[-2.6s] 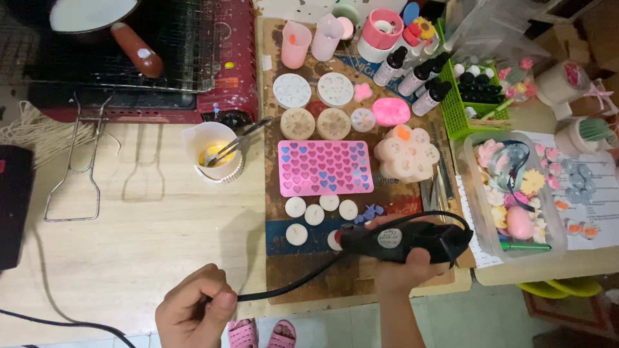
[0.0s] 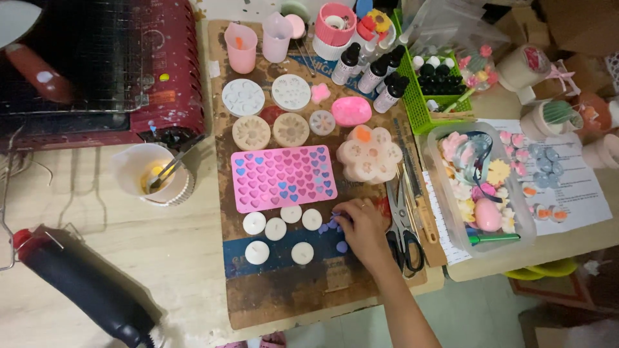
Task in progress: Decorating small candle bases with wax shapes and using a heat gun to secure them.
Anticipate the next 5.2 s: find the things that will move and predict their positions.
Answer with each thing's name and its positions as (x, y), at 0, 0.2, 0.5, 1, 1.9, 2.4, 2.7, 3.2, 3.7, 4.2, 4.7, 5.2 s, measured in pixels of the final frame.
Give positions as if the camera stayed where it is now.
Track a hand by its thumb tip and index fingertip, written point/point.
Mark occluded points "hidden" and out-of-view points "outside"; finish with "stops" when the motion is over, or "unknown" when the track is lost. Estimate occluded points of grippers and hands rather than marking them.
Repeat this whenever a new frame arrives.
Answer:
white tealight candle: (303, 253) (303, 253) (303, 253) (303, 253) (299, 248) (299, 248) (299, 248) (301, 248) (301, 249) (303, 250) (340, 297) outside
purple wax starfish: (336, 219) (332, 240) (325, 281) (318, 263) (316, 242) (308, 247) (306, 248) (306, 247) (306, 247) (307, 250) (337, 285) outside
right hand: (337, 217)/(338, 208) (344, 238)/(345, 226) (336, 284)/(335, 275) (330, 256)/(327, 255) (320, 249)/(323, 239) (316, 248)/(316, 246) (313, 248)/(314, 246) (309, 246)/(315, 247) (308, 246)/(314, 248) (312, 246)/(317, 248) (372, 281)/(354, 257) outside/(424, 319)

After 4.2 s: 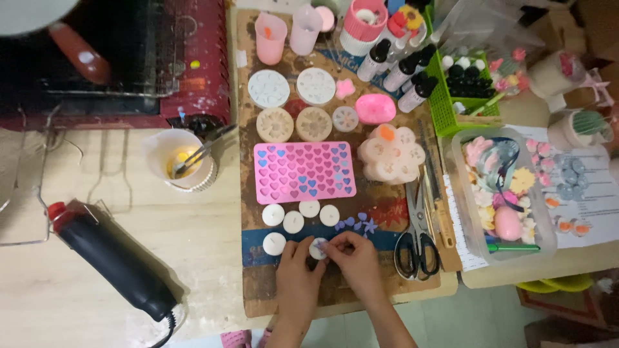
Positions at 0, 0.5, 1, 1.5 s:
white tealight candle: (318, 248) (358, 301) outside outside
purple wax starfish: (321, 247) (357, 291) outside outside
left hand: (324, 260)/(312, 238) (367, 323)/(345, 276) outside outside
right hand: (326, 245)/(331, 246) (390, 287)/(373, 261) outside/(449, 335) outside

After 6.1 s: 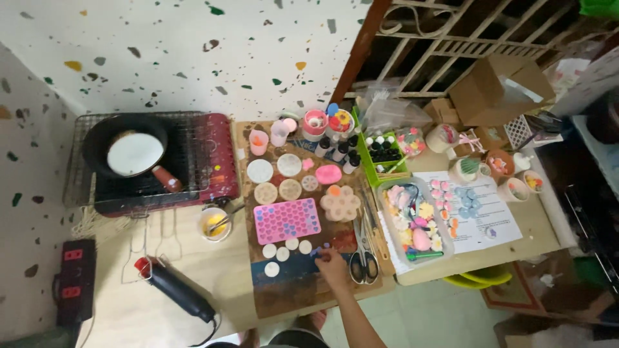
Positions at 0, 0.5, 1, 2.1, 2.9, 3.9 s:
white tealight candle: (282, 254) (282, 254) (282, 254) (287, 273) (284, 272) (284, 265)
white tealight candle: (292, 243) (292, 243) (293, 244) (298, 265) (295, 262) (295, 256)
white tealight candle: (306, 247) (302, 258) hidden (299, 281) (297, 277) (294, 286)
white tealight candle: (272, 269) (272, 269) (272, 269) (273, 276) (277, 282) hidden
right hand: (316, 258)/(321, 252) (298, 263)/(305, 249) (284, 244)/(302, 240) (291, 283)/(299, 256) (288, 282)/(303, 255) (288, 291)/(302, 264)

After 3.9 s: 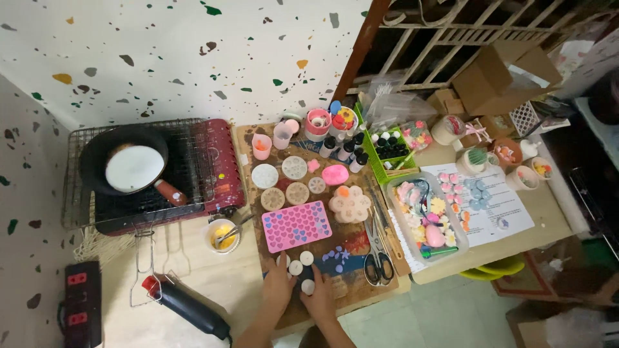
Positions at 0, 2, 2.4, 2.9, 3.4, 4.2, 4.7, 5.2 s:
black heat gun with red nozzle: (189, 307) (358, 320) (343, 304) (333, 289) (331, 288) (330, 284) stops
left hand: (295, 279)/(282, 252) (302, 322)/(295, 310) (301, 302)/(292, 286) (297, 304)/(290, 288) stops
right hand: (302, 293)/(314, 264) (364, 321)/(352, 316) (354, 323)/(352, 288) (344, 301)/(341, 272) (341, 301)/(337, 273) (339, 297)/(337, 269) stops

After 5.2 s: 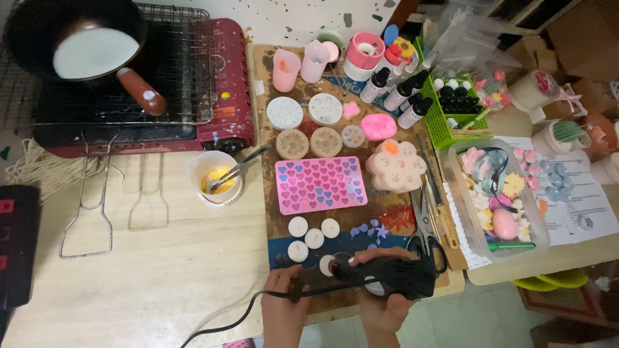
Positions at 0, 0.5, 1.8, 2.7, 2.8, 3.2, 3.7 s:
black heat gun with red nozzle: (385, 275) (383, 274) (315, 268) (309, 273) stops
small purple wax piece: (370, 231) (370, 231) (370, 231) (369, 238) (357, 251) (348, 248) (348, 248)
small purple wax shell: (364, 227) (364, 227) (364, 227) (364, 227) (364, 227) (364, 227) (360, 247)
left hand: (306, 291)/(299, 267) (315, 290)/(314, 260) (318, 294)/(309, 249) (319, 294)/(301, 259) stops
right hand: (396, 298)/(388, 251) (396, 298)/(385, 252) (372, 253)/(379, 243) (369, 242)/(373, 237) (360, 252)/(362, 247) (359, 244)/(362, 234) (364, 247)/(369, 241)

